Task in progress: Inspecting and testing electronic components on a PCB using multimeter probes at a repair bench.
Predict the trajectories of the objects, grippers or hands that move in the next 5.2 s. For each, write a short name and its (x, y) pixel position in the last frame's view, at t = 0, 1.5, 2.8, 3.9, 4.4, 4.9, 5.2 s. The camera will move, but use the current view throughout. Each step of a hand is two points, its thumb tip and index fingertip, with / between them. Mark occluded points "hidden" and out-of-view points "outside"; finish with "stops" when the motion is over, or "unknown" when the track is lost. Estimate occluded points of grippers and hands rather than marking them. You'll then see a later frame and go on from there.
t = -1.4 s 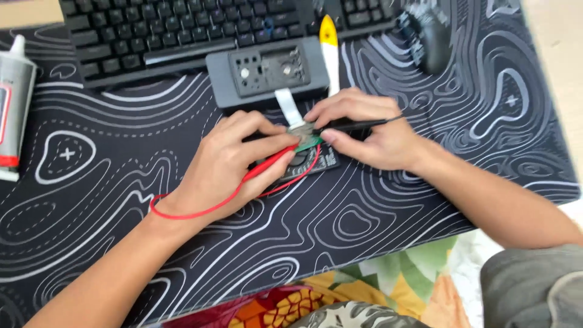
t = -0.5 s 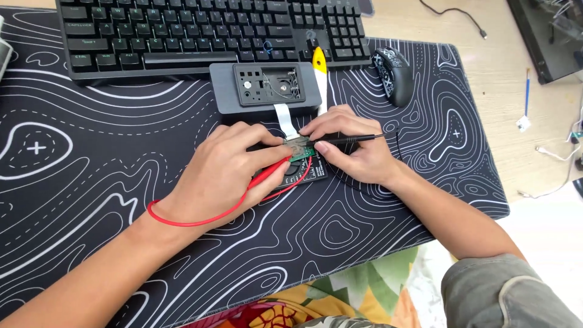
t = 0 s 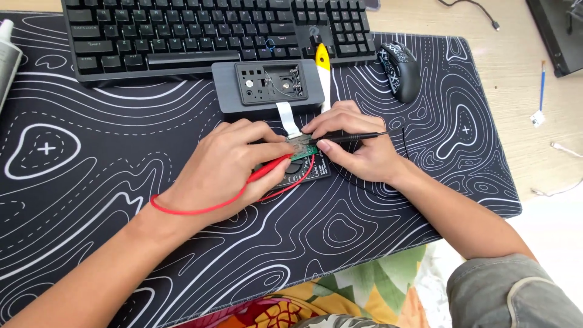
red multimeter probe: (269, 169) (256, 166) (247, 168) stops
black multimeter probe: (348, 138) (331, 135) (328, 141) stops
left hand: (284, 166)/(293, 150) (274, 164)/(282, 149) (268, 168)/(279, 151) (267, 167)/(273, 152) stops
right hand: (319, 144)/(316, 141) (305, 144)/(301, 137) (304, 150)/(300, 141) (302, 149)/(298, 141) stops

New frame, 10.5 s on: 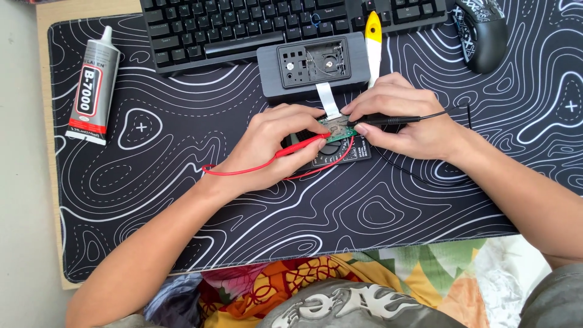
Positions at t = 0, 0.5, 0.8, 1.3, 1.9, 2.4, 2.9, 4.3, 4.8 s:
left hand: (320, 140)/(326, 134) (319, 142)/(324, 136) (319, 141)/(324, 135) (320, 145)/(323, 135) (316, 148)/(320, 137) (318, 151)/(326, 134) (320, 148)/(326, 132) (326, 147)/(334, 129) (331, 142)/(338, 124)

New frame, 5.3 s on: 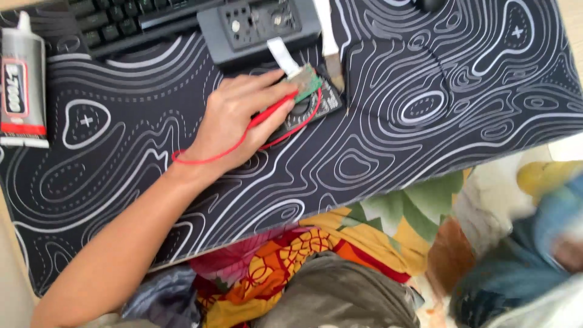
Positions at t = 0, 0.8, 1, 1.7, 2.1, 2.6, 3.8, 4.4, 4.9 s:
red multimeter probe: (271, 110) (262, 116) (261, 113) (270, 122) (268, 122) (265, 120) stops
white and blue pillow: hidden (315, 286) (319, 259) (341, 220) stops
left hand: (285, 110)/(291, 89) (278, 114)/(282, 103) (276, 113)/(279, 96) (287, 119)/(290, 97) (286, 120)/(288, 101) (283, 119)/(285, 98) (285, 117)/(288, 96) stops

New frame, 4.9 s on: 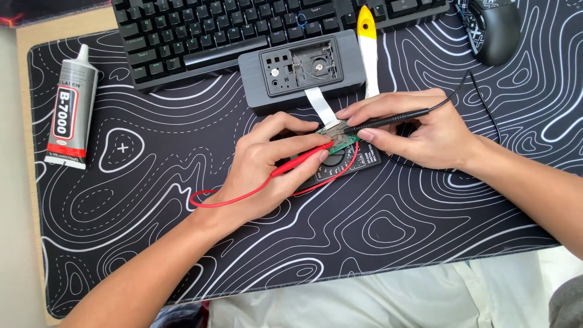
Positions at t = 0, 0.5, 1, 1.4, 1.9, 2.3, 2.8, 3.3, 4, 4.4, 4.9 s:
red multimeter probe: (300, 159) (295, 162) (294, 167) (300, 166) (293, 165) (294, 170) stops
black multimeter probe: (390, 120) (388, 120) (385, 125) (384, 128) (375, 137) (380, 137) (377, 140) (377, 138) (375, 140) (374, 144) (374, 144)
left hand: (319, 157)/(327, 140) (315, 161)/(323, 144) (317, 165)/(324, 147) (319, 163)/(326, 147) (314, 166)/(324, 147) (313, 169)/(323, 150) stops
right hand: (365, 139)/(354, 125) (366, 137)/(357, 125) (364, 142)/(356, 129) (362, 143)/(353, 132) (356, 149)/(345, 134) (358, 149)/(349, 135) (356, 152)/(346, 137) (357, 148)/(347, 136) (355, 149)/(346, 138) (354, 154)/(345, 141) (353, 155)/(344, 141)

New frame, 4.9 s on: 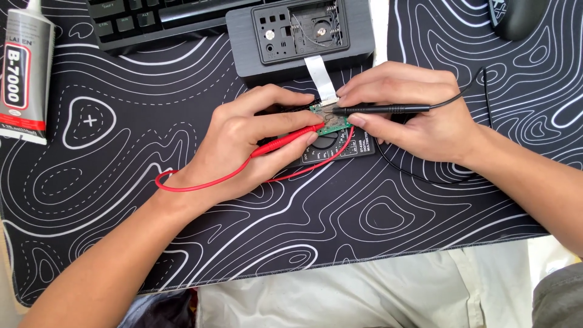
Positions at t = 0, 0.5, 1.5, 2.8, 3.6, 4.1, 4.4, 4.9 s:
red multimeter probe: (285, 140) (285, 141) (277, 136) (288, 135) (285, 129) (283, 125) (286, 123) (289, 120)
black multimeter probe: (383, 109) (387, 112) (390, 111) (393, 115) (399, 106) (409, 98) (418, 91) (417, 89)
left hand: (309, 140)/(322, 119) (308, 143)/(320, 120) (302, 134)/(310, 116) (312, 130)/(321, 111) (310, 126)/(321, 108) (306, 126)/(318, 105) (310, 124)/(321, 103) (312, 120)/(323, 98)
right hand: (356, 121)/(347, 105) (358, 124)/(349, 109) (357, 121)/(350, 104) (360, 117)/(356, 102) (366, 113)/(356, 98) (375, 107)/(363, 91) (380, 100)/(369, 86) (380, 98)/(370, 85)

